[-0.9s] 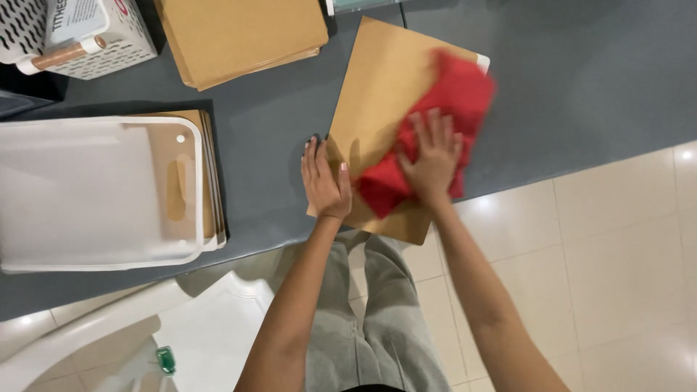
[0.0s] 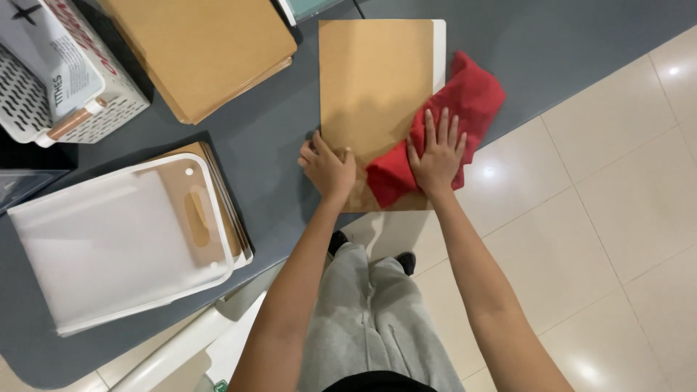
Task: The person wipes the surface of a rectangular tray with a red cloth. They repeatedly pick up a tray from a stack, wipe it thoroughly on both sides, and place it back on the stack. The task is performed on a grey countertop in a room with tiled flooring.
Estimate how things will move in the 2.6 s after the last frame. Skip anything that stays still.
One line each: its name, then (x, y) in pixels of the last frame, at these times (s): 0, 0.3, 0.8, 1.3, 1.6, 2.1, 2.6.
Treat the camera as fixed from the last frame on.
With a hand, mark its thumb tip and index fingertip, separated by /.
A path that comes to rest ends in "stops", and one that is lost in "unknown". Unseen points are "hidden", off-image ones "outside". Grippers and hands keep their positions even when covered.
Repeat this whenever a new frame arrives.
red cloth: (441, 128) (433, 126) (388, 134) (455, 117) (405, 132) (420, 66) (367, 68)
tan paper folder: (380, 113) (383, 102) (358, 78) (376, 96) (378, 115) (371, 118) (380, 115)
left hand: (347, 149)/(317, 131) (340, 134)/(334, 119) (368, 135)/(366, 84) (368, 175)/(358, 130) (358, 165)/(353, 134) (361, 161)/(333, 123) (349, 159)/(325, 122)
right hand: (403, 142)/(422, 112) (402, 128)/(424, 102) (399, 80)/(411, 38) (482, 92)/(482, 92) (358, 164)/(363, 128) (380, 62)/(414, 31) (343, 111)/(332, 73)

